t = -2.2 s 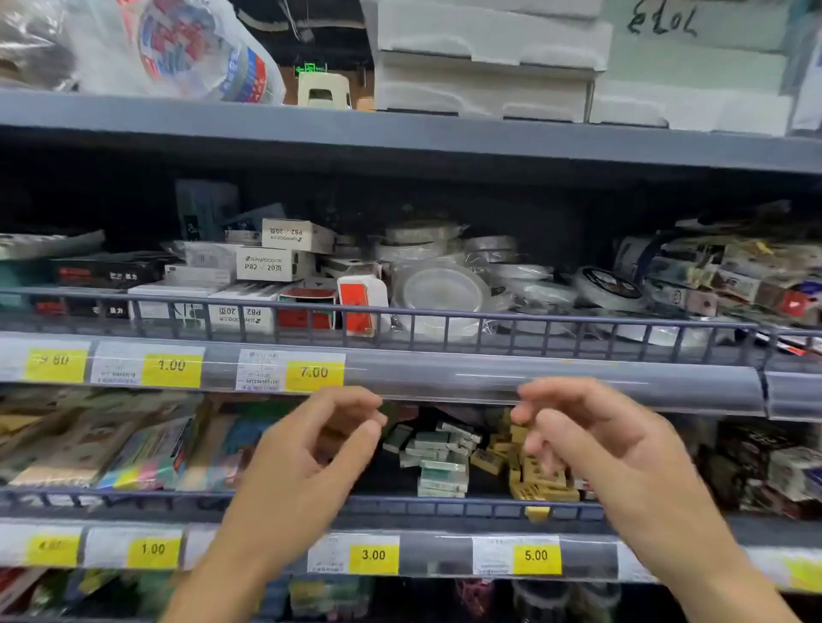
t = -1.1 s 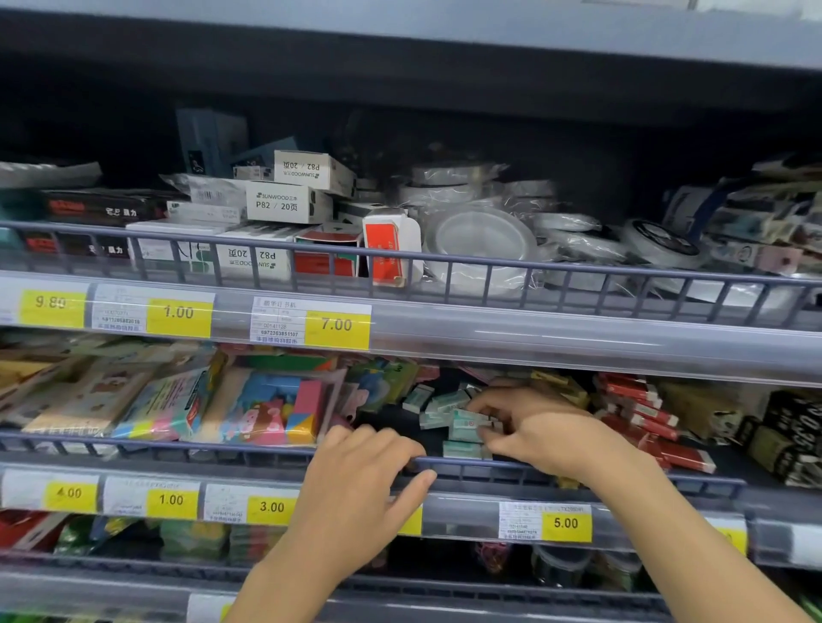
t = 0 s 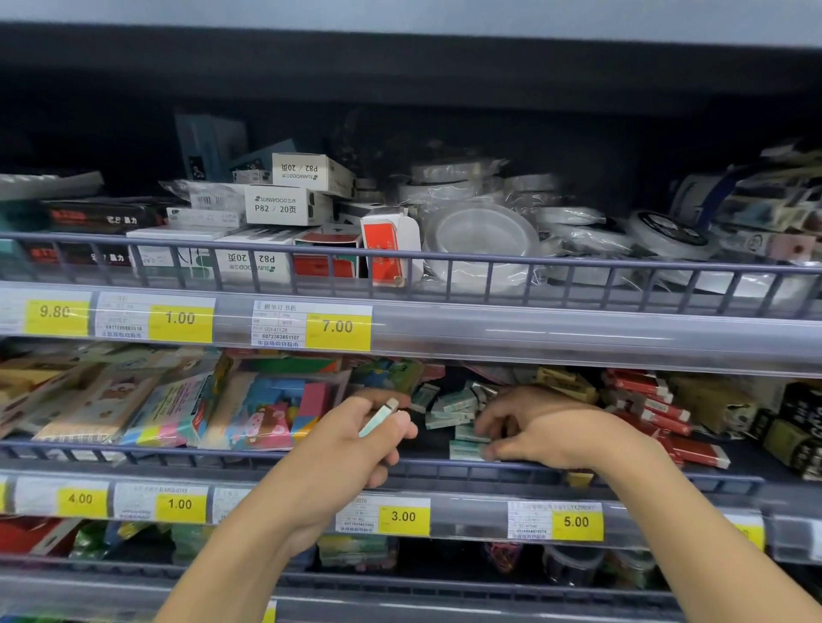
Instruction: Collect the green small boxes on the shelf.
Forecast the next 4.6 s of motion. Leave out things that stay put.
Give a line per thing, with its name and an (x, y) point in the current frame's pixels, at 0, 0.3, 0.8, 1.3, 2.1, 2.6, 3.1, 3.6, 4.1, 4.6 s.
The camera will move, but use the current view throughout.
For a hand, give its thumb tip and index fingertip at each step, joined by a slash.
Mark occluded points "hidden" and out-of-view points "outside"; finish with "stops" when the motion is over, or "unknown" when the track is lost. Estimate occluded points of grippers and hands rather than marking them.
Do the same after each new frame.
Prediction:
small green and white box: (378, 420) (372, 414) (397, 420) (369, 422) (379, 425) (389, 444) (383, 441) (343, 419) (335, 418) (361, 417)
small green and white box: (407, 419) (384, 414) (383, 419) (381, 425) (394, 421) hidden hidden hidden hidden hidden
small green and white box: (469, 450) (471, 448) (425, 451) (396, 423) (406, 419) hidden hidden hidden hidden hidden
small green and white box: hidden hidden hidden (479, 400) (425, 458) (407, 456) (395, 457) (374, 442) (368, 440) hidden
small green and white box: hidden hidden hidden hidden hidden hidden hidden (472, 412) (442, 405) (411, 444)
small green and white box: hidden hidden hidden hidden (437, 430) (413, 496) hidden hidden hidden hidden
left hand: (400, 411)/(407, 411) (409, 412)/(405, 403) (433, 408)/(437, 412) (413, 417)/(409, 410) (434, 418)/(420, 408) (462, 479)/(447, 427) (443, 499)/(440, 443) (407, 434)/(389, 407) (392, 429)/(384, 413) (417, 445)/(413, 415)
right hand: (477, 452)/(469, 432) (477, 448)/(472, 440) (434, 444)/(431, 425) (454, 413)/(447, 373) (438, 442)/(414, 422) (418, 443)/(399, 419) (425, 455)/(392, 440) (454, 424)/(446, 397) (454, 411)/(438, 388) (422, 426)/(410, 415)

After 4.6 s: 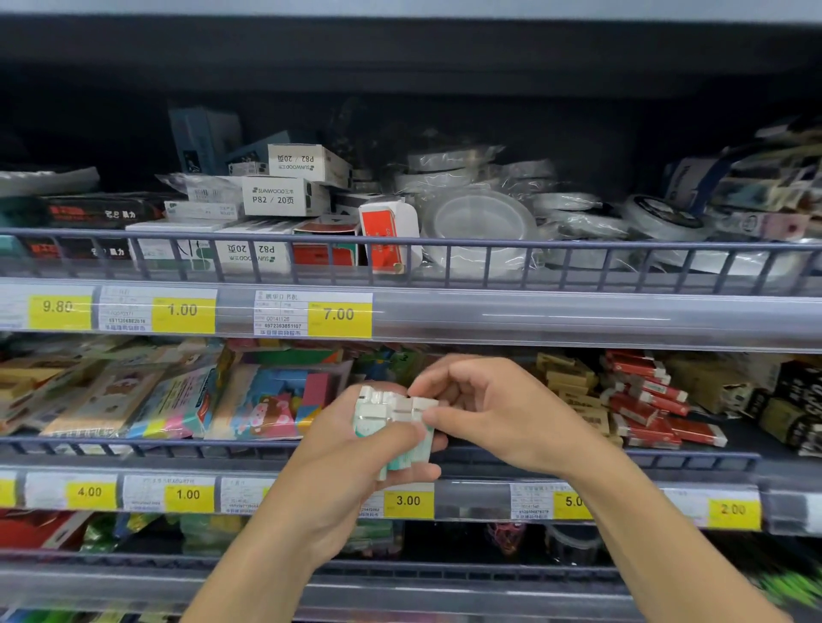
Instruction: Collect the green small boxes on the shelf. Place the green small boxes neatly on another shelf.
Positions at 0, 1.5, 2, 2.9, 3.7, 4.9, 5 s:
small green and white box: (363, 403) (346, 405) (363, 404) (351, 406) (279, 489) hidden hidden
small green and white box: (414, 429) (396, 427) (396, 425) (397, 423) (333, 497) hidden hidden
small green and white box: hidden (457, 397) (418, 427) hidden hidden hidden hidden
small green and white box: hidden hidden hidden (484, 392) (456, 501) outside outside
left hand: (419, 430)/(415, 400) (416, 419)/(393, 391) (447, 435)/(415, 394) (422, 458)/(402, 400) (353, 534)/(336, 470) outside outside
right hand: (424, 411)/(412, 400) (463, 409)/(457, 388) (422, 419)/(410, 400) (482, 411)/(469, 374) (457, 503)/(438, 482) outside outside

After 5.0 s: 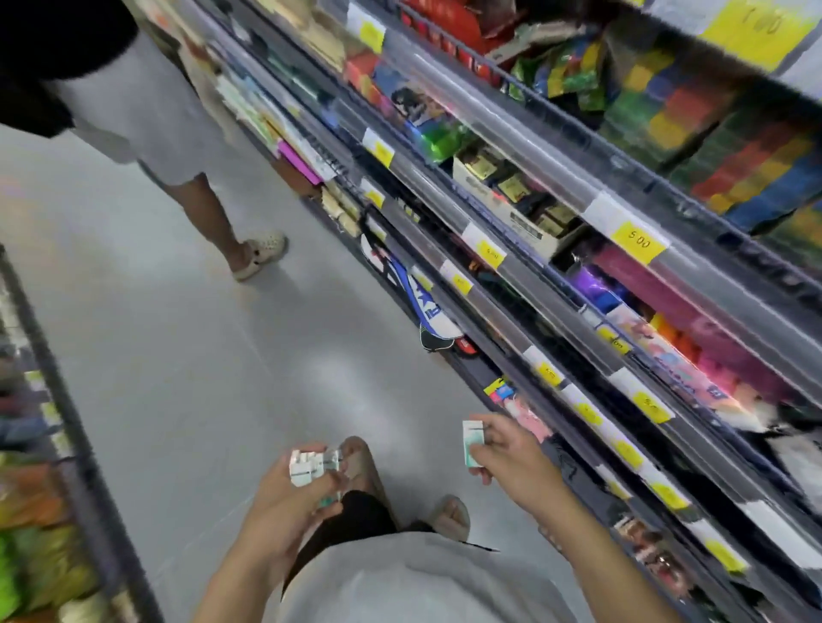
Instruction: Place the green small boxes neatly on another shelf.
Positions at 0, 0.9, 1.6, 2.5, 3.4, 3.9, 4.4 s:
small green and white box: (474, 443) (303, 273) (260, 0) outside outside outside outside
left hand: (343, 487)/(333, 457) (178, 276)/(169, 262) outside outside outside outside outside
right hand: (474, 451)/(462, 428) (308, 281)/(301, 267) (271, 29)/outside outside outside outside outside

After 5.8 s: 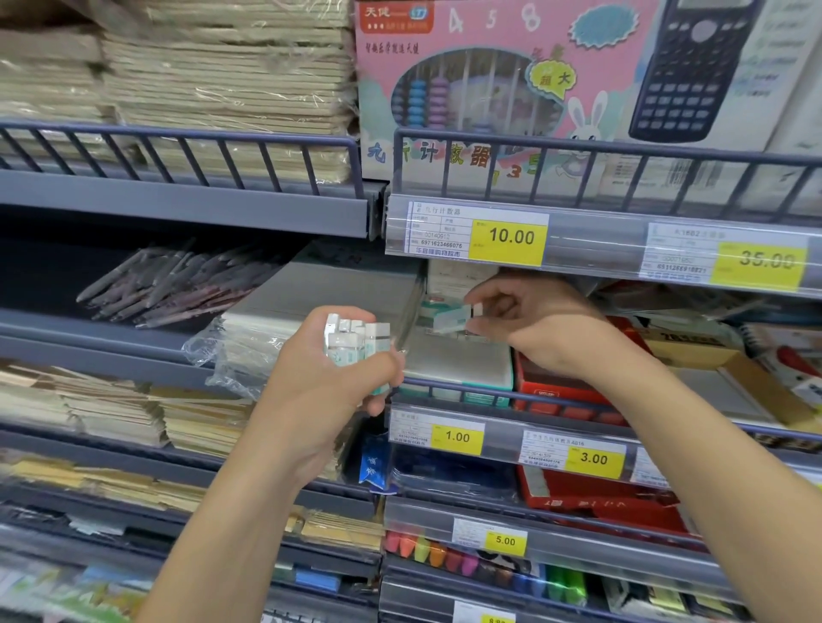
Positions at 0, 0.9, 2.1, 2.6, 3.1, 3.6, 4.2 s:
small green and white box: (378, 344) (389, 346) (483, 300) (485, 330) (468, 341) hidden hidden
small green and white box: (456, 317) (431, 332) stops
left hand: (400, 362)/(375, 319) (394, 352)/(375, 317) (397, 351)/(379, 317) (394, 352)/(379, 320) (391, 348)/(377, 317) (398, 354)/(387, 320) (406, 354)/(389, 322)
right hand: (464, 323)/(465, 307) (438, 344)/(444, 339) (481, 285)/(473, 291) (483, 334)/(475, 319) (483, 349)/(474, 336) (451, 347)/(451, 336) (413, 322)/(412, 320)

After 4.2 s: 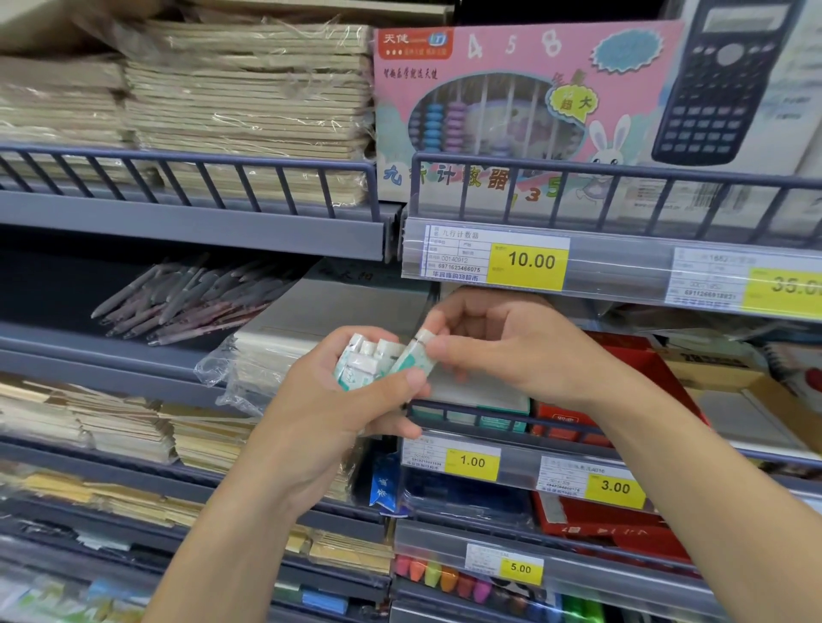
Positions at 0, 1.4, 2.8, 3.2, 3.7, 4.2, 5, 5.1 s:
small green and white box: hidden hidden (352, 369) (353, 368) (345, 367) (344, 369) (410, 369) (415, 359)
small green and white box: (411, 357) (438, 378) (441, 366) stops
small green and white box: hidden (388, 356) (497, 334) (489, 373) (487, 373) (492, 374) hidden hidden
left hand: (422, 380)/(403, 345) (401, 373)/(389, 347) (403, 376)/(402, 355) (412, 371)/(406, 349) (403, 372)/(393, 347) (410, 374)/(395, 349) (434, 391)/(417, 356) (422, 377)/(406, 350)
right hand: (429, 345)/(428, 343) (443, 373)/(442, 369) (491, 321)/(479, 318) (480, 363)/(475, 365) (489, 369)/(459, 373) (497, 375)/(480, 369) (428, 359)/(413, 338) (441, 347)/(424, 328)

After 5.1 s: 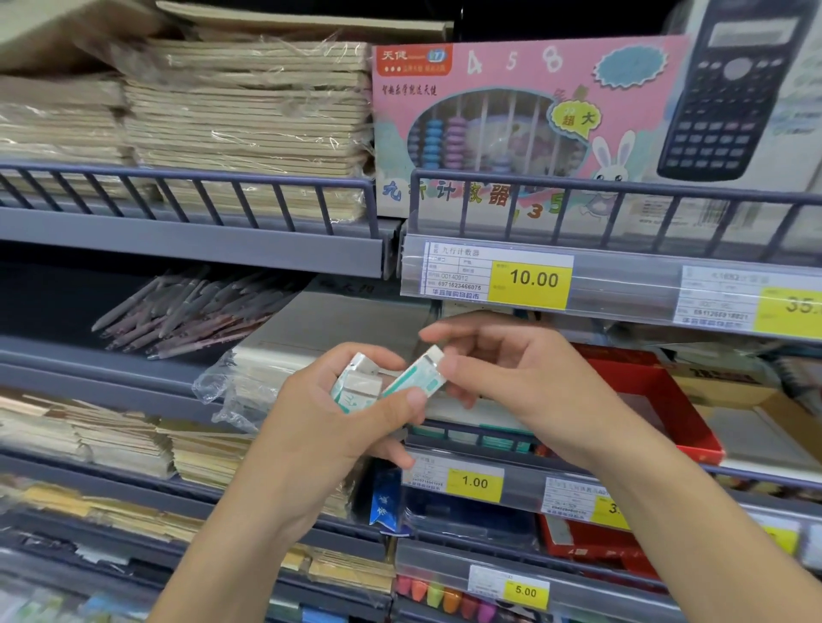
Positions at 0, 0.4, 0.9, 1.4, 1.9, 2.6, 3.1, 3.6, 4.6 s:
small green and white box: (349, 374) (350, 370) (336, 373) (348, 379) (364, 387) (375, 383) (361, 380) (375, 368) (432, 370)
small green and white box: (362, 385) (363, 383) (350, 369) (371, 393) (406, 408) (444, 371) (494, 356) (493, 410) (507, 421)
small green and white box: (415, 378) (429, 383) (447, 391) (437, 404) hidden hidden (440, 401) stops
left hand: (421, 399)/(405, 369) (427, 385)/(406, 365) (382, 389)/(391, 355) (397, 370)/(396, 348) (416, 376)/(413, 385) (418, 373)/(423, 376) (397, 368)/(415, 359) (385, 378)/(394, 374) (422, 369)/(413, 355)
right hand: (442, 366)/(424, 346) (456, 390)/(438, 370) (463, 392)/(463, 384) (448, 411)/(445, 399) (440, 393)/(413, 360) (452, 385)/(443, 344) (488, 360)/(474, 335) (486, 411)/(477, 399) (460, 383)/(444, 357)

